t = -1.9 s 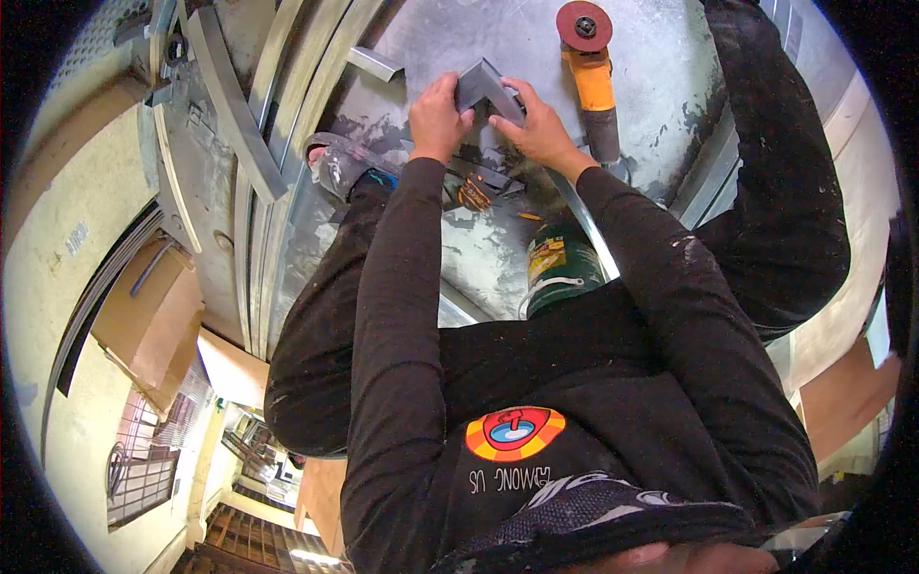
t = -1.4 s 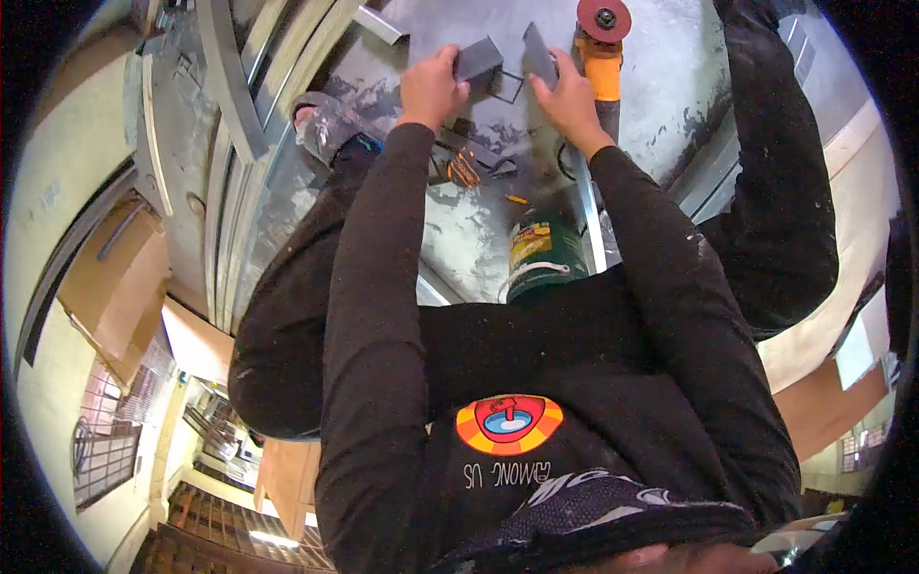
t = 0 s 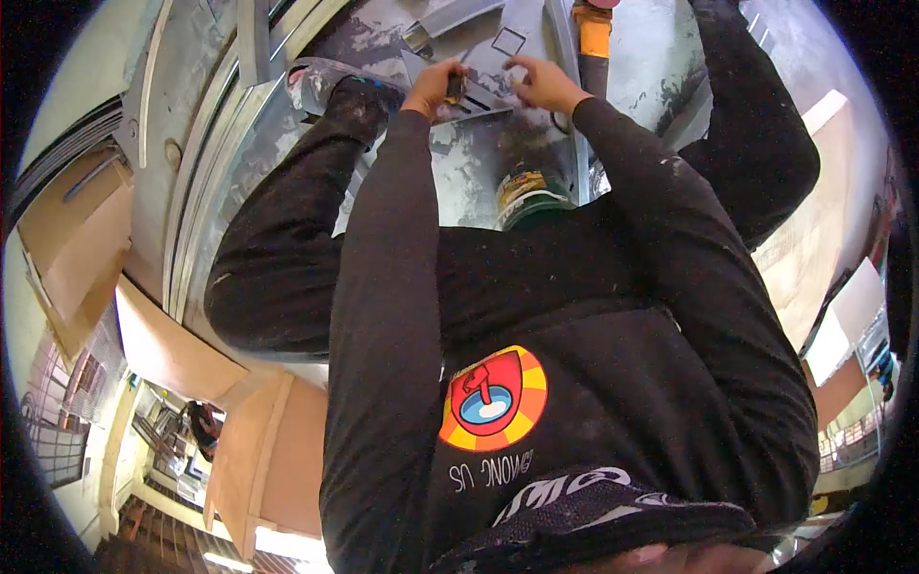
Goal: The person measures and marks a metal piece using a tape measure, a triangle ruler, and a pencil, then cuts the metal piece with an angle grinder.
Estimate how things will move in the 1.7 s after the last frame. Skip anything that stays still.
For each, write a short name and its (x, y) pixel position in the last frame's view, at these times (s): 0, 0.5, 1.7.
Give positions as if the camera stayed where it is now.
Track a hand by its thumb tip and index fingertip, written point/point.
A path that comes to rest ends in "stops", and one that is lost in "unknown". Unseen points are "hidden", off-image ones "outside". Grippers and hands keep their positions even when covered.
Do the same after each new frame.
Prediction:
orange and black tape measure: (454, 88) (470, 58) (423, 34)
left hand: (463, 67)/(466, 74) (438, 32)/(440, 40) (440, 27)/(410, 47)
right hand: (515, 88)/(509, 86) (484, 50)/(475, 55) (504, 1)/(504, 10)

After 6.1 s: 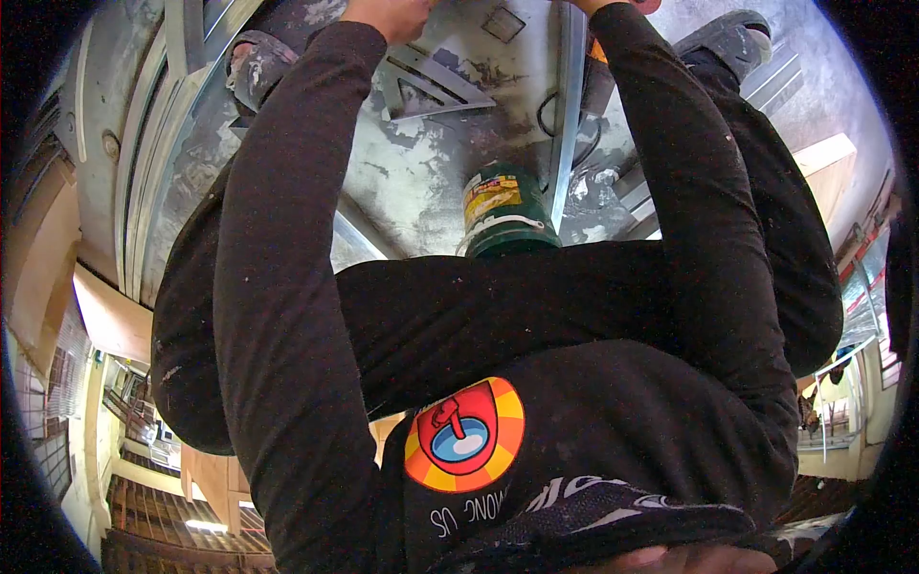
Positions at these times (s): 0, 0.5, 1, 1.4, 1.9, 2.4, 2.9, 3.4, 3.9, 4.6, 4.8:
orange and black tape measure: hidden hidden hidden hidden hidden hidden outside (469, 93) (581, 165) (581, 130) (540, 107)

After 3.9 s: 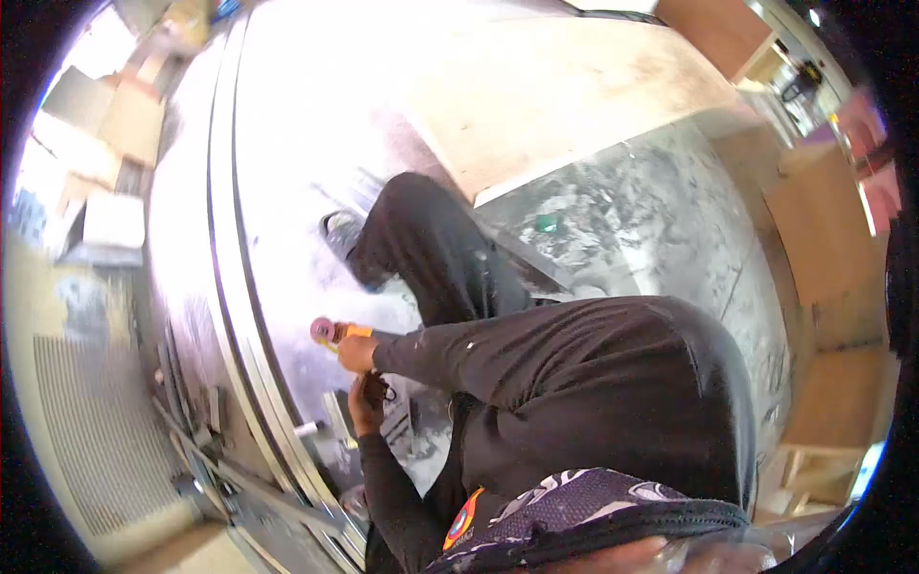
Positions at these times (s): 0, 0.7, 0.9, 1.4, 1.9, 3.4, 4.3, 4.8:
orange and black tape measure: (378, 390) (369, 385) (378, 393) (435, 403) hidden (414, 381) stops
clear safety glasses: hidden hidden hidden hidden hidden hidden (447, 138) (438, 173)
left hand: (363, 375)/(370, 370) (346, 373)/(357, 365) (360, 377)/(366, 374) (431, 393)/(413, 385) (417, 377)/(398, 362) (373, 459)/(364, 456) (371, 452)/(366, 449) (387, 421)/(367, 425)
right hand: (348, 365)/(352, 362) (353, 372)/(360, 361) (366, 373)/(369, 363) (387, 371)/(386, 367) (393, 347)/(395, 343) (313, 233)/(328, 256) (468, 164)/(463, 129) (422, 277)/(419, 257)

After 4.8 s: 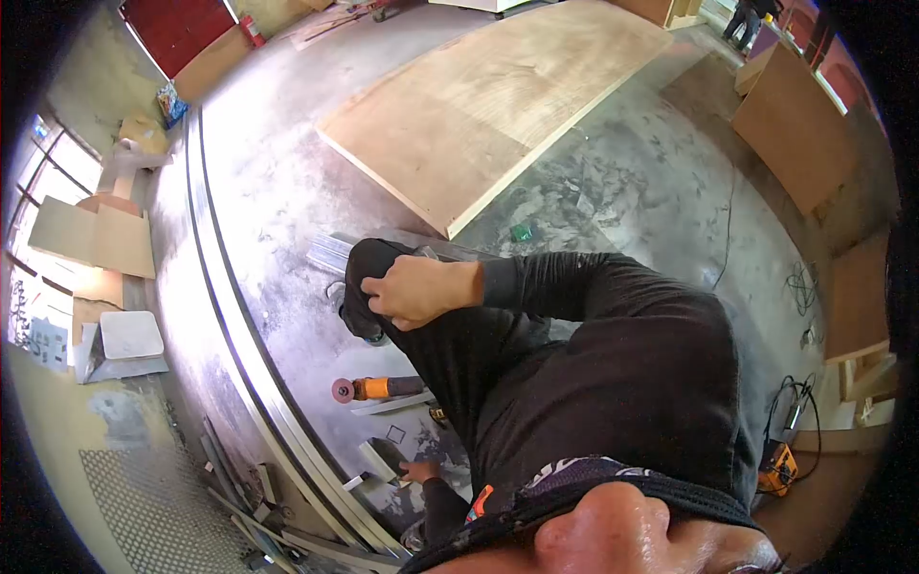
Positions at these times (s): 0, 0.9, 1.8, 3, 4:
clear safety glasses: (381, 226) (384, 283) (374, 308) (380, 294) (380, 294)
left hand: (426, 456)/(408, 464) (395, 274)/(374, 261) (363, 341)/(350, 328) (407, 548)/(402, 513) (379, 457)/(359, 467)
right hand: (397, 320)/(390, 304) (400, 292)/(379, 270) (400, 306)/(362, 279) (322, 444)/(326, 441) (440, 452)/(426, 444)

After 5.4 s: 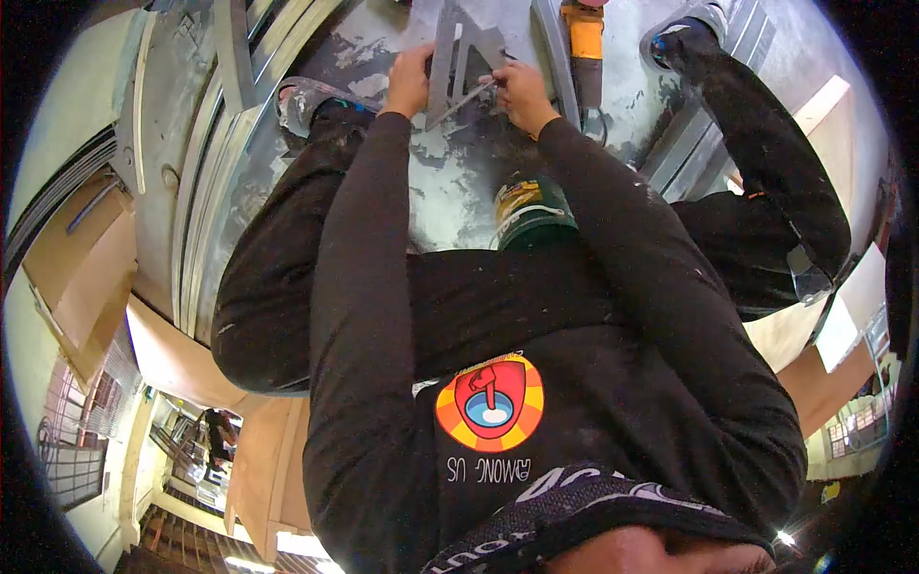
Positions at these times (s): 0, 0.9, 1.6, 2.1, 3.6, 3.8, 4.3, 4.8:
short orange pencil: (504, 56) hidden hidden hidden (494, 66) stops
left hand: (436, 69)/(433, 40) (447, 77)/(438, 32) (441, 76)/(427, 43) (466, 73)/(450, 36) (468, 72)/(456, 46) stops
right hand: (495, 69)/(492, 61) (497, 64)/(515, 55) (491, 67)/(508, 65) (491, 65)/(509, 61) (496, 69)/(501, 66) stops

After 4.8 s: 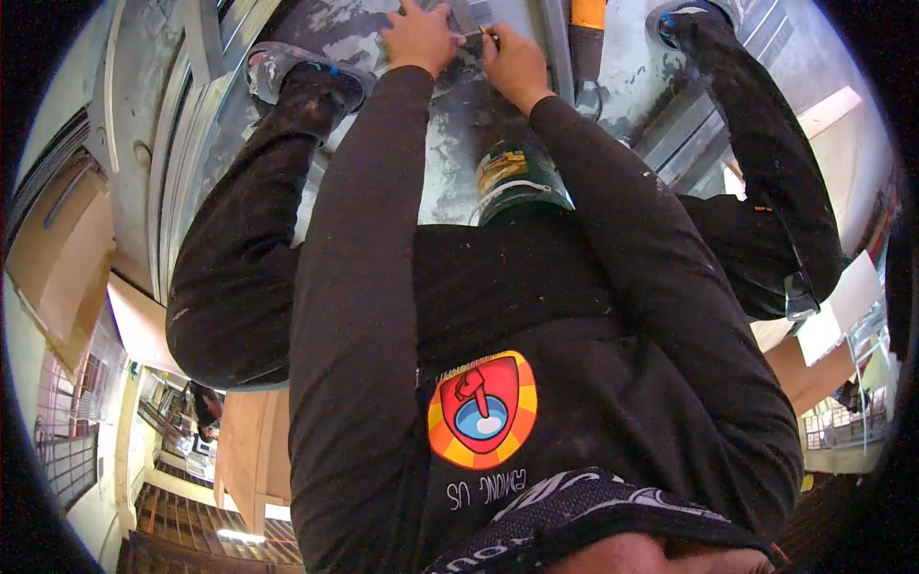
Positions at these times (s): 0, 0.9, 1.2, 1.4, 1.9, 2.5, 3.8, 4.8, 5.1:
short gray metal tube: hidden hidden hidden hidden hidden (472, 18) (417, 11) (425, 22) (427, 22)
short orange pencil: (485, 33) (488, 31) (480, 11) (488, 30) (476, 7) hidden outside outside outside
metal triangle ruler: (459, 20) (456, 10) (452, 10) (457, 10) (451, 7) (449, 9) (300, 20) (319, 15) (323, 13)
left hand: (452, 35)/(442, 10) (451, 21)/outside (453, 27)/(440, 3) (455, 38)/(439, 4) (451, 32)/(440, 10) (442, 50)/(439, 9) (366, 22)/(308, 13) (374, 30)/(328, 13) (377, 30)/(331, 13)
right hand: (483, 36)/(488, 31) (484, 37)/(488, 29) (475, 18)/(482, 14) (482, 33)/(487, 30) (474, 12)/(478, 8) (506, 21)/outside (480, 2)/outside (490, 12)/outside (490, 13)/outside

